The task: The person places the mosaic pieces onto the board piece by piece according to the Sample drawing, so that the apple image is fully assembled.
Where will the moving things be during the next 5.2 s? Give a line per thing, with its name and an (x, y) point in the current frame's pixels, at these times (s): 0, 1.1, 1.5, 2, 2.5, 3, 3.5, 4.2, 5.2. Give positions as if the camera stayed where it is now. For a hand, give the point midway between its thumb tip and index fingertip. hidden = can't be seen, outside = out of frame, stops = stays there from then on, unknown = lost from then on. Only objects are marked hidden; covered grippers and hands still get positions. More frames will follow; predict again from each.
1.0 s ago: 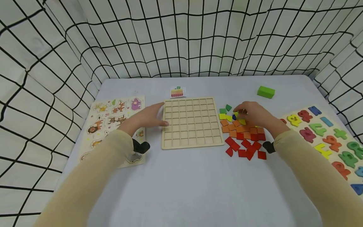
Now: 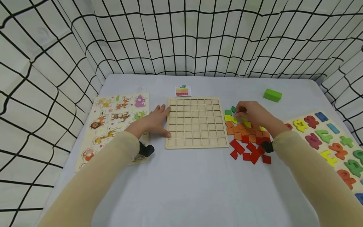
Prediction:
green quarter-circle mosaic piece: (234, 109) (234, 109) (234, 109) (234, 109) (234, 109) (234, 109) (234, 110) (231, 107) (194, 102)
right hand: (228, 116) (179, 107) (178, 107) (178, 108) (179, 107) (209, 98) (227, 109) (222, 107) (187, 101)

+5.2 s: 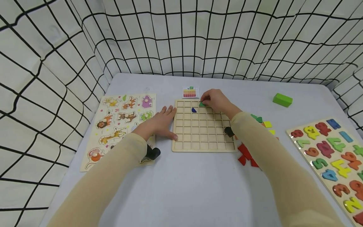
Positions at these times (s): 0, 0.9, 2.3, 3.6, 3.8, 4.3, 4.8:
green square mosaic piece: hidden hidden (237, 113) (209, 105) stops
right hand: (195, 103) (204, 103) (229, 112) (202, 103) (203, 103) (232, 108) (250, 120)

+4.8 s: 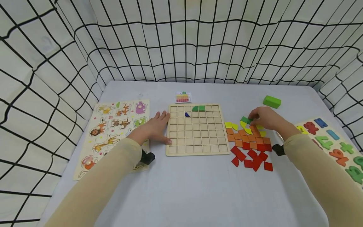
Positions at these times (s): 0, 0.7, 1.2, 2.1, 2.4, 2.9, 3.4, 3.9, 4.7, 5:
green quarter-circle mosaic piece: (251, 122) (223, 116) (204, 113) stops
green square mosaic piece: (245, 120) (245, 120) (245, 120) (245, 120) (245, 120) (245, 120) (245, 119) (234, 113) (196, 114) (195, 114)
right hand: (241, 122) (222, 111) (198, 110) (196, 113) (198, 113) (223, 112) (236, 120) (227, 113) (189, 111) (188, 112)

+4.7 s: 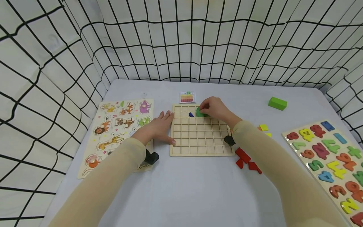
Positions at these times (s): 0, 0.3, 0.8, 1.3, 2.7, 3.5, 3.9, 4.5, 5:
yellow mosaic piece: hidden hidden hidden hidden (240, 127) (216, 118) (189, 117) (177, 121) (177, 122)
right hand: (193, 112) (193, 112) (194, 115) (202, 112) (230, 126) (208, 117) (184, 117) (171, 118) (169, 120)

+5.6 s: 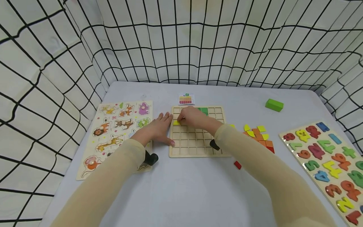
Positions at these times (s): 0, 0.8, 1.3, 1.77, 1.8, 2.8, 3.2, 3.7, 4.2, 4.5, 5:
yellow square mosaic piece: (233, 126) (231, 127) (231, 127) (217, 121) (215, 122) (183, 122) stops
right hand: (173, 121) (221, 123) (224, 127) (211, 121) (208, 121) (177, 120) (176, 121) (190, 117) (232, 122) (238, 129) (237, 127)

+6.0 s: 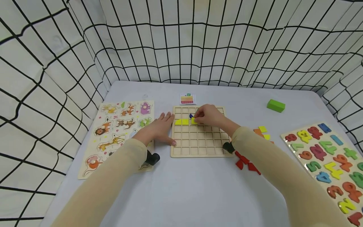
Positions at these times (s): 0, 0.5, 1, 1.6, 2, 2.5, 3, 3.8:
yellow rounded mosaic piece: (252, 134) (252, 134) (252, 134) (252, 134) (252, 134) (252, 134) (251, 133) (231, 122)
right hand: (188, 120) (186, 121) (186, 121) (186, 122) (192, 120) (233, 121) (242, 134) (221, 120)

